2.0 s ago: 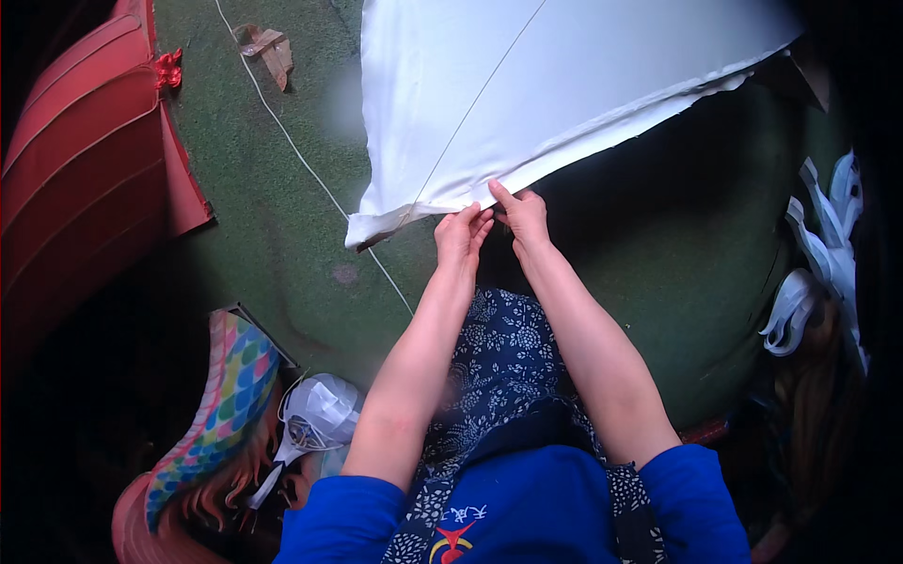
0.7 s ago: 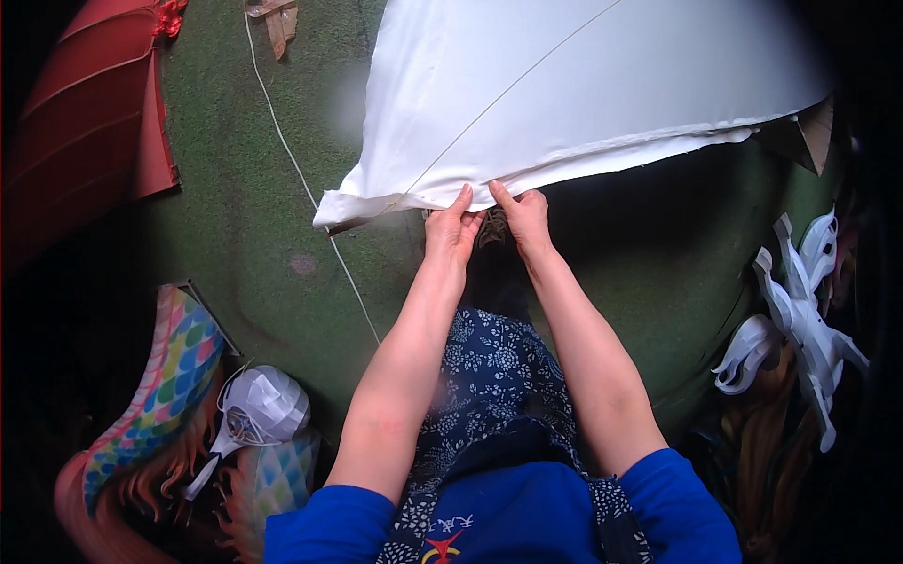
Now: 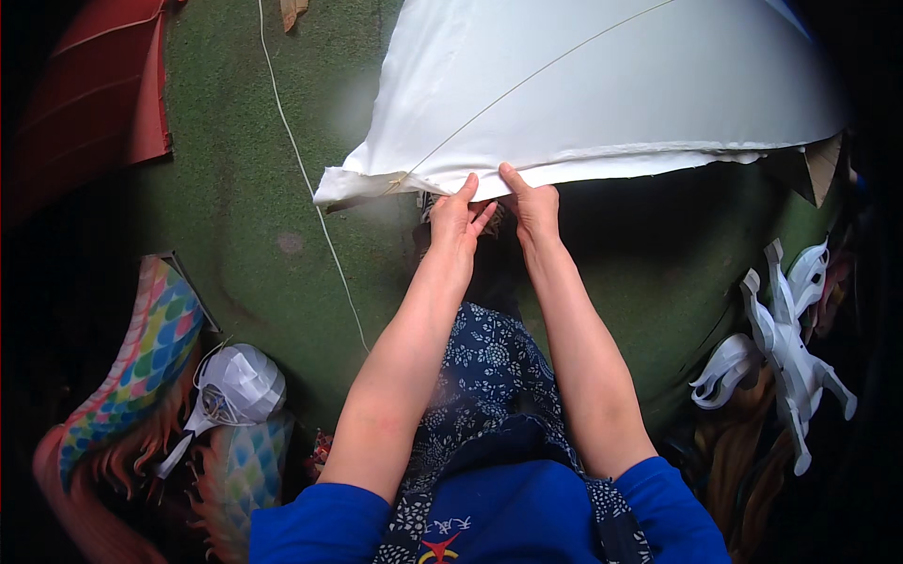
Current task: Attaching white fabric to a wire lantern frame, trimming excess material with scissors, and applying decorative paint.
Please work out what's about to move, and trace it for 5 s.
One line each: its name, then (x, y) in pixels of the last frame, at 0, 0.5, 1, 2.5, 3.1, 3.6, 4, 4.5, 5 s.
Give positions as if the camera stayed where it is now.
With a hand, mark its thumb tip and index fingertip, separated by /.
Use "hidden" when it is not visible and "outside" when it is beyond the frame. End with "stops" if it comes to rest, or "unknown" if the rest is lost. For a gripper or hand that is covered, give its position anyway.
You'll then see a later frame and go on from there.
white fabric sheet: (578, 82) (573, 82) (566, 84) (558, 85) (554, 89) (553, 88) (554, 84) (557, 81) (577, 56)
left hand: (474, 175)/(471, 178) (474, 178)/(473, 181) (450, 177)/(447, 179) (414, 189)/(422, 197) (406, 203)/(412, 207) (401, 190)/(403, 198) (392, 199)/(397, 208) (429, 186)/(423, 181) (422, 190)/(421, 184)
right hand: (504, 165)/(509, 167) (505, 165)/(513, 164) (505, 165)/(508, 170) (465, 177)/(474, 174) (452, 178)/(461, 174) (454, 176)/(466, 172) (454, 179)/(468, 174) (444, 183)/(452, 184) (441, 192)/(446, 193)

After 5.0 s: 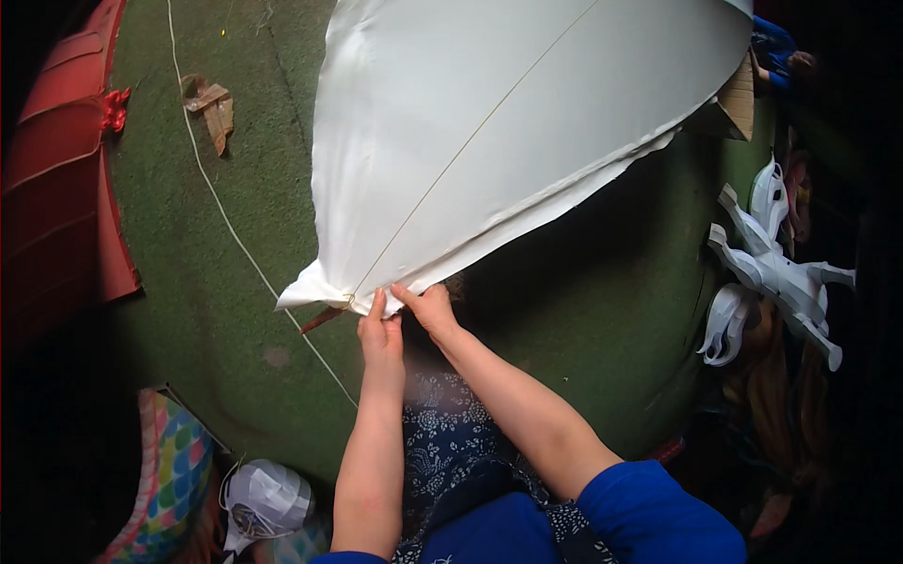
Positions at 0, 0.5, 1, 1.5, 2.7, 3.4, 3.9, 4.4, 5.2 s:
white fabric sheet: (480, 120) (508, 36) (532, 14) (532, 14) (532, 14) (532, 14) (532, 14) (426, 121) (408, 143)
left hand: (380, 291)/(378, 284) (367, 285)/(369, 282) (487, 347)/(481, 342) (581, 340)/(572, 335) (516, 500)/(520, 494) (407, 530)/(402, 517) (241, 365)/(244, 352) (329, 256)/(313, 257) (378, 280)/(385, 280)
right hand: (396, 288)/(402, 285) (487, 255)/(479, 259) (689, 153)/(672, 150) (665, 308)/(652, 294) (521, 511)/(506, 498) (420, 557)/(421, 542) outside/(320, 563) (244, 561)/(233, 545) (136, 409)/(131, 400)

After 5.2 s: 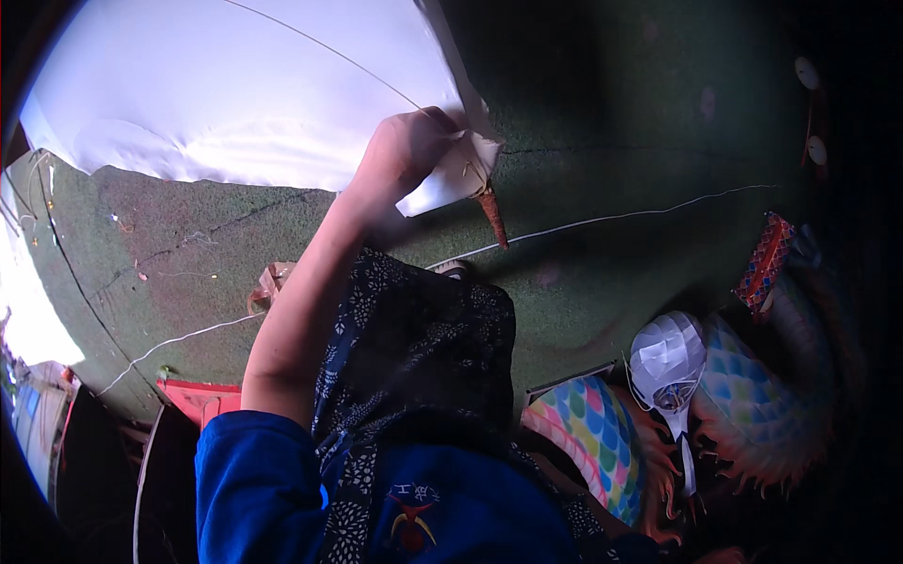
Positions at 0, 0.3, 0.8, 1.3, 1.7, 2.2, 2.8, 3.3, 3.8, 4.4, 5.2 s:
white fabric sheet: (261, 99) (331, 130) (314, 177) (305, 168) (318, 179) (313, 174) (308, 182) (290, 199) (290, 199) (290, 199) (307, 215)
red-handled scissors: hidden hidden hidden hidden (523, 312) (527, 270) (541, 252) (561, 229) (566, 231) (576, 225) (562, 134)
left hand: (449, 141)/(452, 132) (440, 134)/(455, 121) (445, 126)/(435, 105) (428, 116)/(417, 101) (450, 107)/(433, 88) (457, 105)/(446, 82) (439, 113)/(430, 91) (469, 220)/(441, 199) (324, 171)/(359, 127) (399, 130)/(379, 107) (434, 104)/(437, 88)
right hand: (503, 463)/(495, 462) (501, 386)/(493, 376) (509, 352)/(504, 346) (508, 371)/(507, 352) (520, 335)/(517, 323) (506, 298)/(506, 282) (509, 275)/(510, 264) (535, 250)/(528, 236) (546, 251)/(532, 240) (550, 243)/(543, 236) (544, 167)/(527, 139)

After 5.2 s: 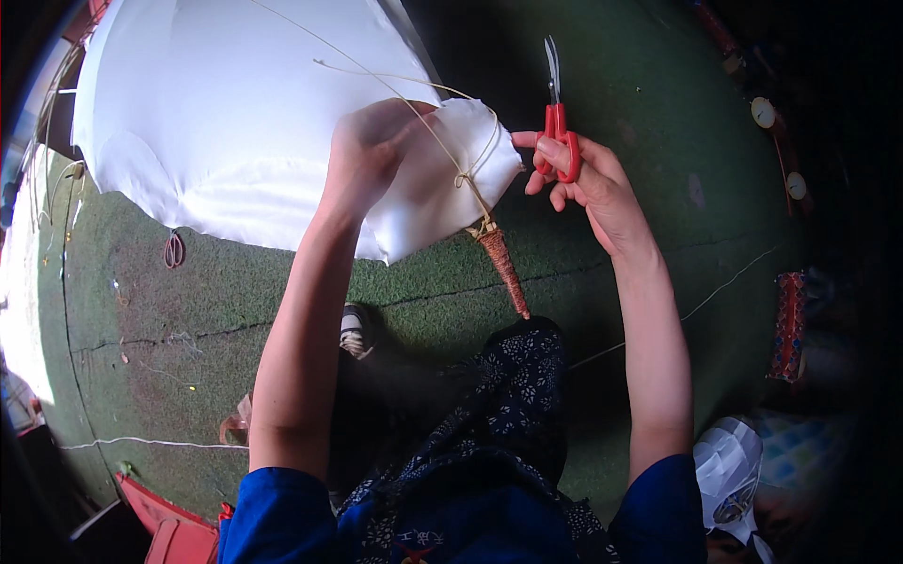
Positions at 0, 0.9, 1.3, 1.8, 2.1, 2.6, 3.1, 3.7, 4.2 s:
white fabric sheet: (261, 120) (178, 165) (165, 184) (170, 190) (170, 190) (182, 174) (202, 169) (222, 160) (214, 159)
red-handled scissors: (556, 110) (453, 73) (435, 89) (426, 96) (445, 107) (451, 122) (455, 114) (535, 50) (517, 71)
left hand: (425, 123)/(429, 114) (435, 115)/(433, 111) (442, 122)/(436, 116) (443, 117)/(436, 112) (438, 117)/(435, 110) (451, 176)/(443, 138) (450, 171)/(454, 154) (478, 159)/(480, 142) (461, 135)/(455, 124)
right hand: (547, 143)/(525, 145) (498, 16)/outside (437, 36)/(438, 26) (419, 51)/(422, 33) (482, 51)/(468, 30) (465, 66)/(464, 51) (489, 66)/(478, 44) (608, 52)/(596, 9) (605, 50)/outside

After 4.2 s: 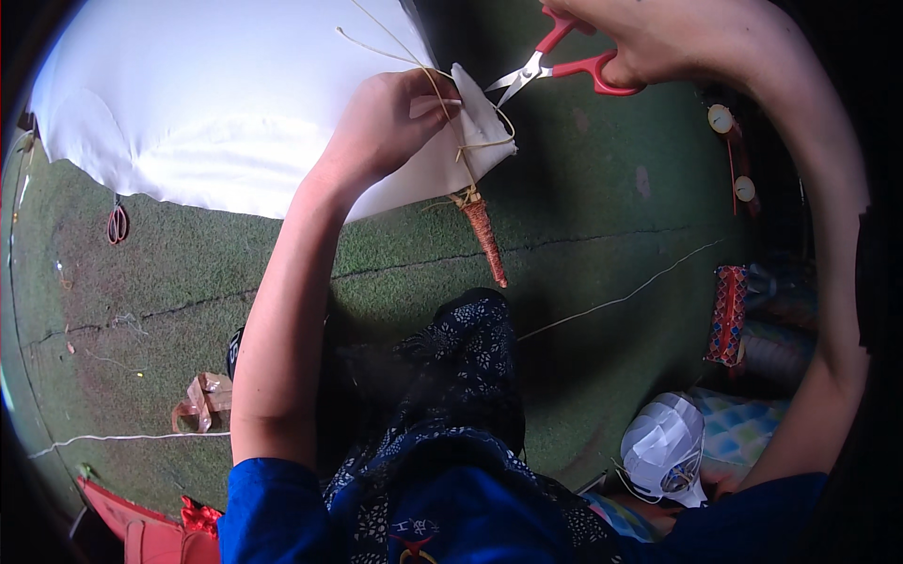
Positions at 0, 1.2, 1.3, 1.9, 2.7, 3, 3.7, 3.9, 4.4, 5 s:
white fabric sheet: (237, 96) (237, 102) (236, 102) (237, 102) (234, 105) (236, 101) (232, 111) (232, 110) (235, 107) (266, 96)
red-handled scissors: (546, 66) (491, 68) (492, 68) (477, 70) (471, 76) (473, 72) (475, 262) (465, 259) (480, 241) (491, 227)
left hand: (459, 111)/(450, 99) (447, 97)/(466, 57) (448, 98)/(467, 57) (452, 102)/(464, 70) (455, 100)/(463, 69) (446, 101)/(453, 68) (422, 125)/(432, 82) (431, 125)/(445, 78) (429, 127)/(442, 80) (432, 123)/(441, 72)
right hand: (630, 69)/(627, 23) (562, 48)/(553, 26) (563, 49)/(554, 28) (541, 35)/(524, 22) (540, 44)/(512, 26) (542, 34)/(521, 12) (511, 270)/(493, 212) (502, 259)/(485, 214) (516, 232)/(506, 207) (524, 225)/(513, 203)

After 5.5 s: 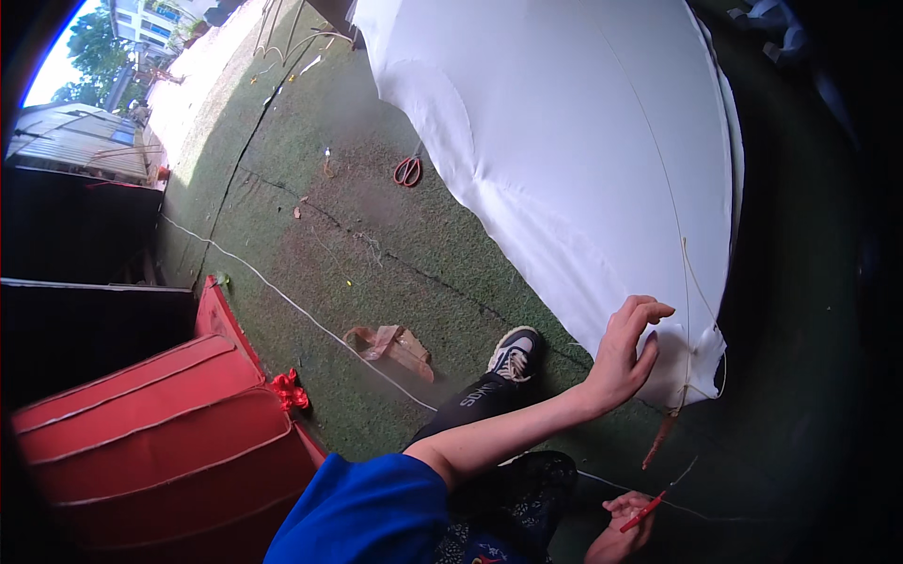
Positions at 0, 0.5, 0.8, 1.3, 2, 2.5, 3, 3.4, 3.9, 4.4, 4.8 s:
red-handled scissors: (655, 503) (341, 536) (139, 311) (156, 298) (190, 249) (188, 238) (186, 228) (141, 301) hidden hidden hidden
small clear greenish cup: (223, 279) (223, 279) (223, 279) (223, 279) (223, 279) (228, 274) (172, 282) (108, 325) (132, 506) outside outside
small blue-handled brush: hidden hidden hidden (218, 278) (218, 278) (223, 277) (174, 279) (156, 331) (141, 519) hidden hidden
left hand: (654, 342)/(667, 317) (298, 557)/(349, 550) (126, 276)/(132, 284) (150, 290)/(162, 282) (190, 245)/(191, 248) (190, 199)/(193, 204) (182, 231)/(186, 229) (130, 309)/(149, 322) (135, 478)/(156, 524) outside outside
right hand: (639, 520)/(631, 507) (352, 562)/(367, 539) (140, 365)/(148, 322) (132, 179)/(136, 167) (200, 257)/(187, 254) (235, 270)/(222, 273) (179, 271)/(177, 296) (115, 316)/(106, 350) (108, 467)/(121, 550) unknown

